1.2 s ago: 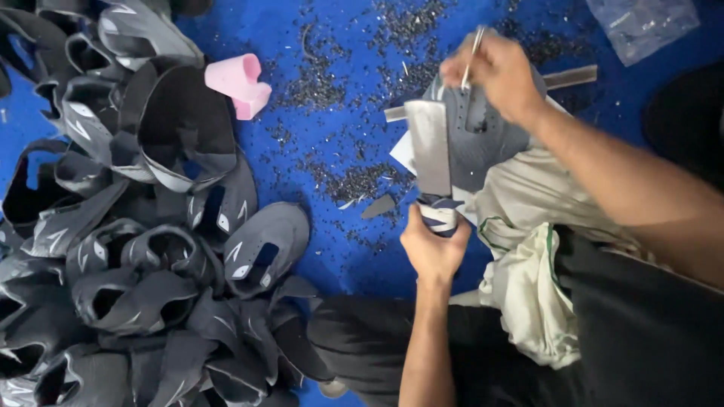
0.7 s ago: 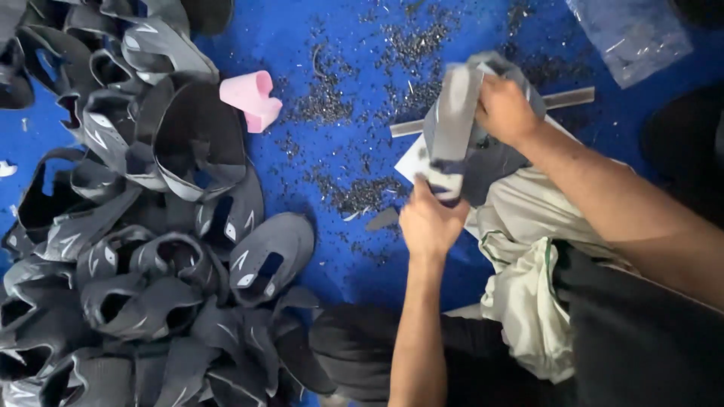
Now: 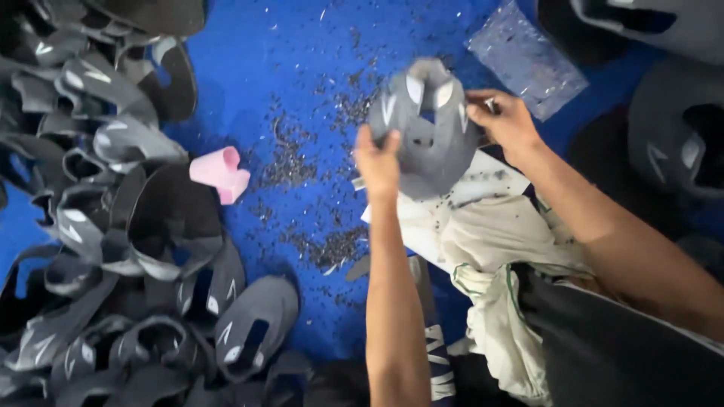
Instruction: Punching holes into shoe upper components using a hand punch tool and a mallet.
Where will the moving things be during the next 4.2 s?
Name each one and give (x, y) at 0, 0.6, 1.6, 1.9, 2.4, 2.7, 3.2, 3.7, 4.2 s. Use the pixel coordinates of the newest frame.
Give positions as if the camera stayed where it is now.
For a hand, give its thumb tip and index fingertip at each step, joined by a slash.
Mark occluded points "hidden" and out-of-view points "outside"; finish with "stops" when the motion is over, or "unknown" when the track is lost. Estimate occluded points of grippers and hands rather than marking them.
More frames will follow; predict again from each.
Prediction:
flat metal bar mallet with wrapped handle: (430, 322) (430, 322) (430, 322) (430, 322) (415, 306) (406, 301) (428, 238) outside (354, 270)
slim metal hole punch: (492, 106) hidden hidden hidden (436, 156) (432, 168) (437, 177) (431, 162) (432, 143)
gray shoe upper with white logos: (424, 130) (608, 104) (521, 116) stops
left hand: (397, 134)/(371, 124) (445, 297)/(409, 266) (398, 224)/(412, 196) (424, 249)/(431, 216) (437, 342)/(394, 312) (439, 347)/(398, 316) (449, 286)/(421, 281) (407, 352)/(361, 345) (421, 301)/(388, 298)
right hand: (470, 114)/(468, 103) (629, 121)/(612, 114) (470, 191)/(435, 161) (477, 210)/(443, 185) (429, 159)/(425, 160) (427, 174)/(425, 172) (445, 192)/(418, 183) (424, 163)/(421, 166) (424, 144)/(418, 150)

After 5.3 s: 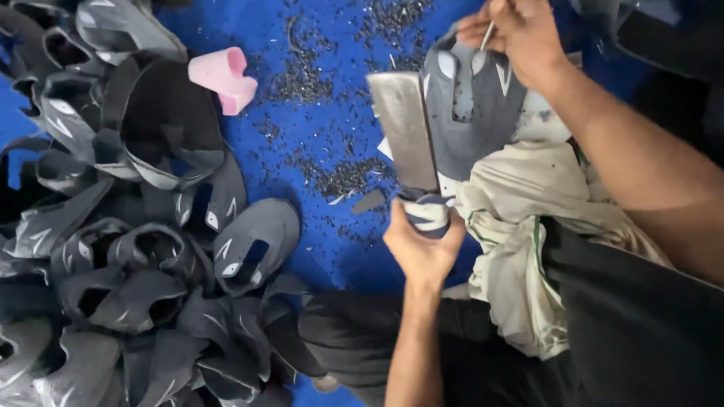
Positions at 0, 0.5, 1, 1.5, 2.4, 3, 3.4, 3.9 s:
flat metal bar mallet with wrapped handle: (411, 158) (451, 129) (310, 263) (400, 172) (424, 151) (415, 161) (362, 320) (439, 275)
slim metal hole punch: (489, 34) (480, 48) (449, 83) (454, 61) (456, 72) (460, 46) (454, 41) (562, 16)
left hand: (456, 208)/(430, 204) (473, 191)/(440, 181) (432, 252)/(396, 249) (446, 215)/(419, 210) (457, 202)/(429, 196) (454, 200)/(429, 193) (429, 221)/(393, 211) (433, 279)/(414, 266)
right hand: (499, 1)/(487, 19) (479, 72)/(469, 47) (444, 87)/(438, 93) (449, 65)/(445, 71) (453, 88)/(441, 76) (447, 50)/(442, 58) (449, 40)/(446, 44) (543, 30)/(535, 24)

